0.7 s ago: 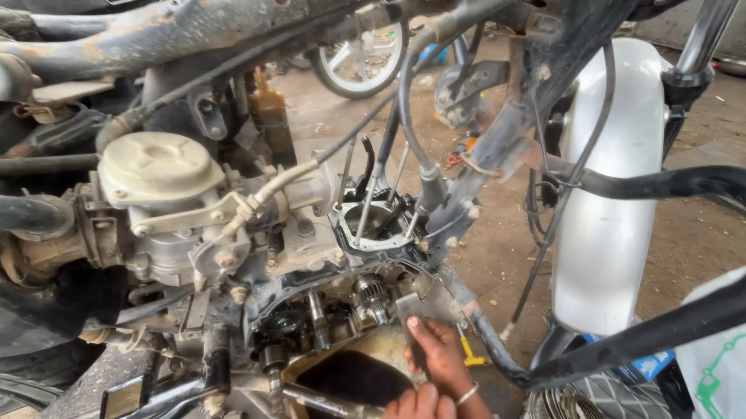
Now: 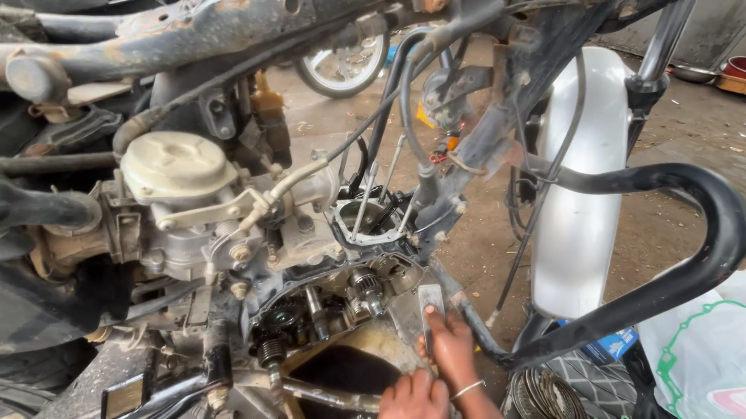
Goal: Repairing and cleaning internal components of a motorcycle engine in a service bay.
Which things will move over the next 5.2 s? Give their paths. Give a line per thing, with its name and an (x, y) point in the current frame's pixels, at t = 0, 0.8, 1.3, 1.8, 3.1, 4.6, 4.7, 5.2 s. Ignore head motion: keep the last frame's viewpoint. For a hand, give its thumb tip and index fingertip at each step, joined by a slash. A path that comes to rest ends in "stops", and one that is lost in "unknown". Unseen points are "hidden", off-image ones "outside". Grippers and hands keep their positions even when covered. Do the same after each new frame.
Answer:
flat metal file: (432, 320) (428, 338) (431, 315) (431, 307) (490, 340) (477, 269) (482, 269) (487, 281)
left hand: (434, 393)/(424, 395) (436, 399)/(426, 396) (436, 399)/(426, 400) (442, 391)/(431, 388) (456, 378)/(426, 327) (440, 385)/(431, 380) (438, 385)/(430, 378) (436, 377)/(429, 376)
right hand: (428, 308)/(426, 319) (422, 330)/(428, 345) (425, 309)/(424, 324) (424, 303)/(421, 311) (459, 310)/(444, 308) (448, 279)/(452, 271) (448, 279)/(453, 271) (448, 286)/(457, 278)

